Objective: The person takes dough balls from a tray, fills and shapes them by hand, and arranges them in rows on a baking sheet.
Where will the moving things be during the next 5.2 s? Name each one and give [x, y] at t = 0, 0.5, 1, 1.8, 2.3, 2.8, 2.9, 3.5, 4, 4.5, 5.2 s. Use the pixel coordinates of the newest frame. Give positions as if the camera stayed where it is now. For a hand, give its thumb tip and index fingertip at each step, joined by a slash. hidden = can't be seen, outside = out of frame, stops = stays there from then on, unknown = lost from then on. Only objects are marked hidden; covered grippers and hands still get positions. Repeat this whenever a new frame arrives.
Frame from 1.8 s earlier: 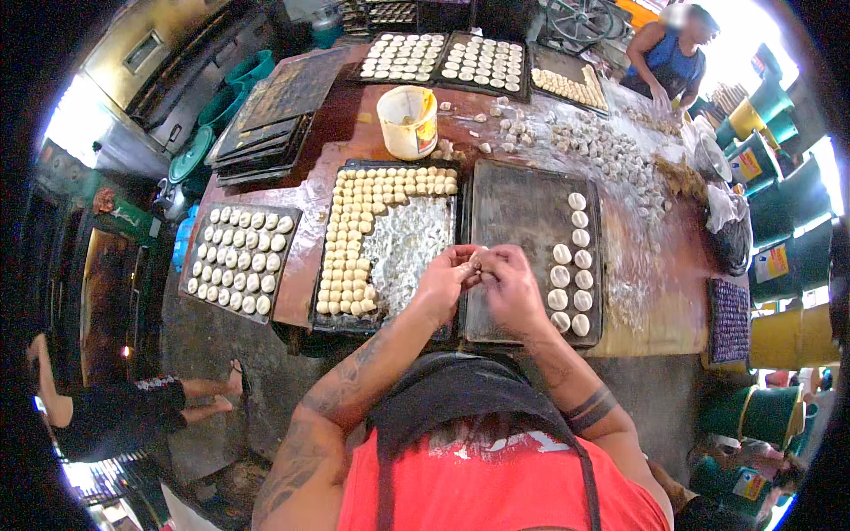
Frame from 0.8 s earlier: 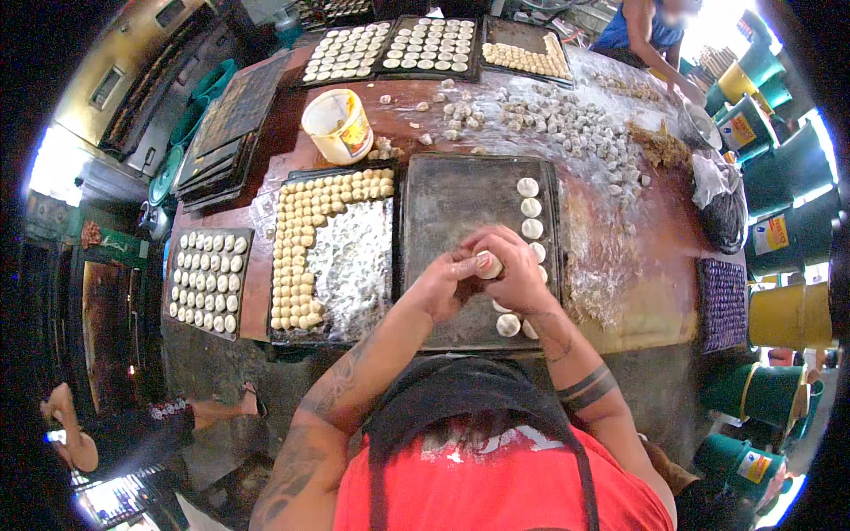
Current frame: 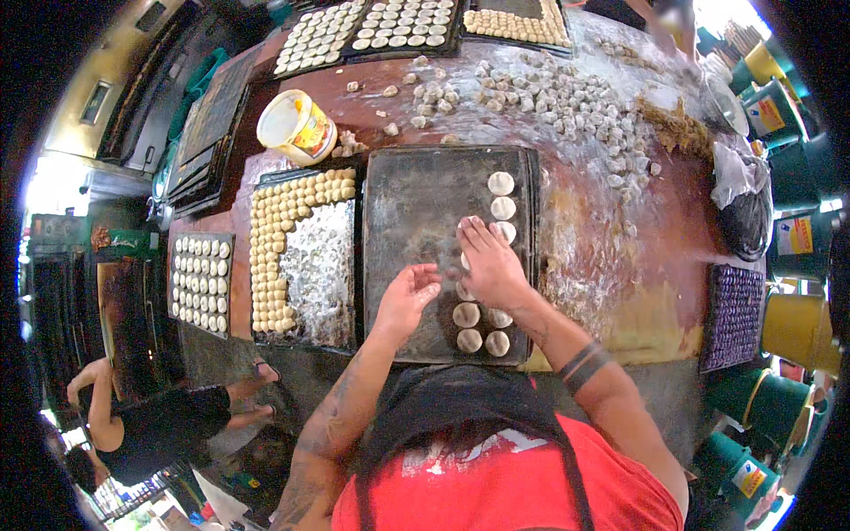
round filled dough bun: hidden hidden hidden hidden hidden hidden [341, 247] [401, 267] [423, 246] [462, 270] [474, 195]
left hand: [436, 287]/[434, 269] [420, 279]/[418, 264] [397, 303]/[392, 288] [404, 303]/[398, 286] [338, 274]/[334, 270] [298, 234]/[295, 229] [341, 244]/[337, 236] [384, 278]/[388, 260] [415, 258]/[418, 239] [458, 274]/[461, 265] [383, 287]/[382, 273]
right hand: [462, 265]/[464, 227] [612, 234]/[616, 223] [592, 195]/[588, 192] [641, 144]/[645, 138] [630, 251]/[634, 240] [591, 291]/[586, 290] [507, 285]/[508, 272] [396, 291]/[396, 269] [432, 271]/[423, 246] [446, 291]/[453, 265] [485, 213]/[483, 189]

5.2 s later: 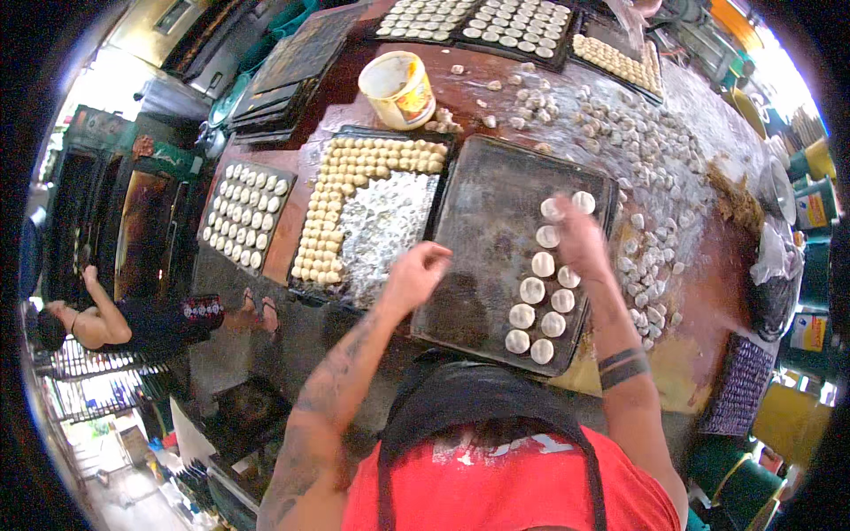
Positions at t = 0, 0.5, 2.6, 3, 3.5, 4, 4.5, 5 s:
round filled dough bun: hidden [407, 218] [567, 169] [555, 185] stops
round filled dough bun: hidden hidden hidden hidden [462, 220] [485, 246] [466, 223] [494, 263]
floured filling lump: hidden hidden hidden hidden [511, 234] [488, 254] hidden hidden
left hand: [443, 268]/[445, 254] [412, 224]/[410, 208] [498, 243]/[490, 209] [359, 236]/[354, 232] [453, 215]/[451, 202] [478, 245]/[481, 227] [470, 222]/[474, 210] [483, 261]/[490, 253]
right hand: [559, 224]/[562, 202] [623, 262]/[626, 256] [561, 192]/[564, 172] [635, 219]/[637, 207] [512, 244]/[514, 219] [485, 256]/[488, 237] [489, 252]/[483, 227] [473, 279]/[496, 252]

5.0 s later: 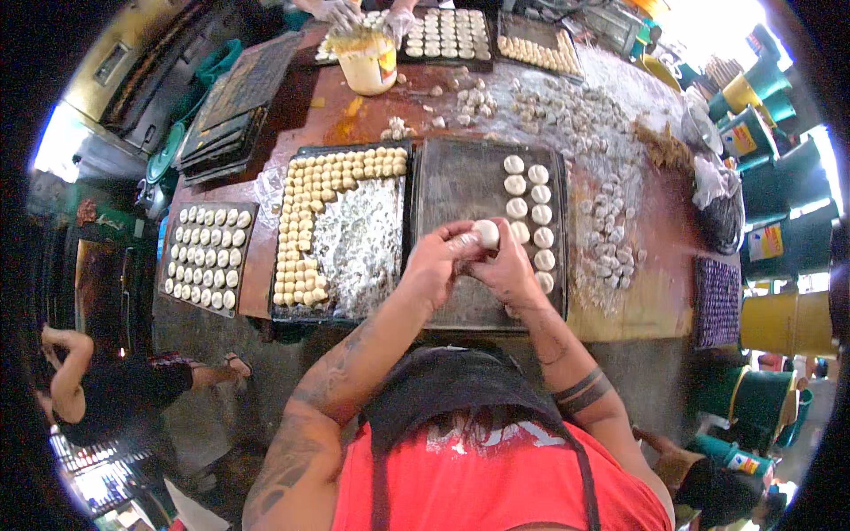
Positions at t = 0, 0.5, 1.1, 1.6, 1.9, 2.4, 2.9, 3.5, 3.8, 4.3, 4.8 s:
round filled dough bun: [485, 234] [492, 310] stops
round filled dough bun: hidden hidden [313, 262] [411, 257] [415, 264] [419, 244] [445, 273] [487, 281] stops
round filled dough bun: hidden hidden hidden hidden hidden hidden hidden hidden hidden [308, 278] [453, 238]
left hand: [475, 233]/[477, 228] [446, 281]/[443, 259] [320, 264]/[310, 258] [419, 264]/[415, 250] [419, 266]/[423, 255] [424, 257]/[426, 245] [443, 268]/[459, 268] [435, 279]/[436, 250] [444, 300]/[448, 287] [311, 281]/[306, 281] [444, 230]/[441, 220]
right hand: [467, 255]/[482, 226] [496, 313]/[501, 288] [595, 277]/[595, 264] [427, 269]/[431, 255] [427, 271]/[427, 241] [441, 244]/[438, 227] [436, 276]/[443, 259] [497, 285]/[497, 263] [508, 288]/[505, 260] [620, 259]/[622, 250] [499, 241]/[500, 229]

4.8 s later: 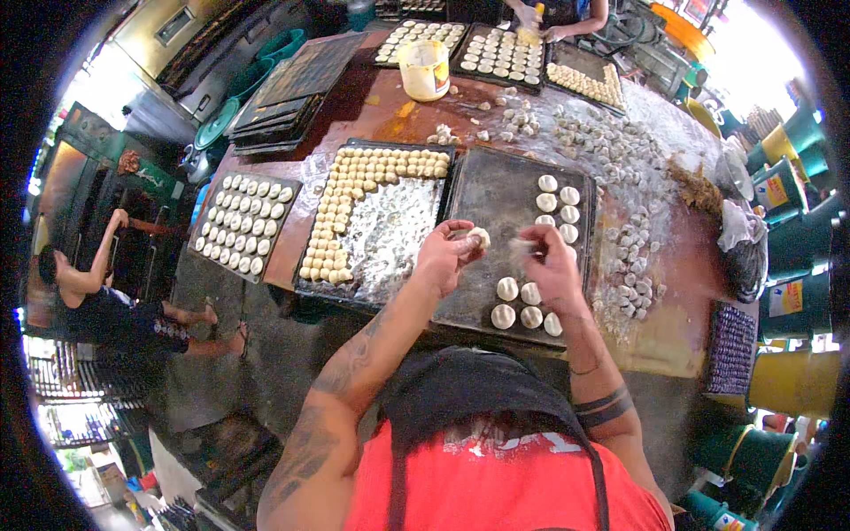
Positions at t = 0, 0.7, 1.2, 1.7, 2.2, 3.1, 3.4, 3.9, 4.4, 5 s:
round filled dough bun: [478, 238] [537, 227] [536, 248] [516, 259] [506, 263] stops
round filled dough bun: hidden hidden hidden hidden hidden [492, 242] [518, 249] [540, 235] [541, 271] [510, 242]
left hand: [472, 232]/[470, 223] [527, 230]/[529, 224] [526, 236]/[527, 228] [518, 272]/[507, 250] [467, 292]/[467, 279] [486, 241]/[482, 233] [509, 250]/[510, 238] [526, 242]/[526, 230] [538, 270]/[543, 268] [473, 283]/[461, 259]
right hand: [521, 249]/[524, 237] [533, 231]/[530, 215] [519, 248]/[526, 221] [518, 260]/[521, 251] [514, 283]/[503, 268] [513, 253]/[513, 235] [529, 256]/[527, 233] [542, 239]/[545, 223] [524, 269]/[536, 256] [518, 244]/[520, 223]

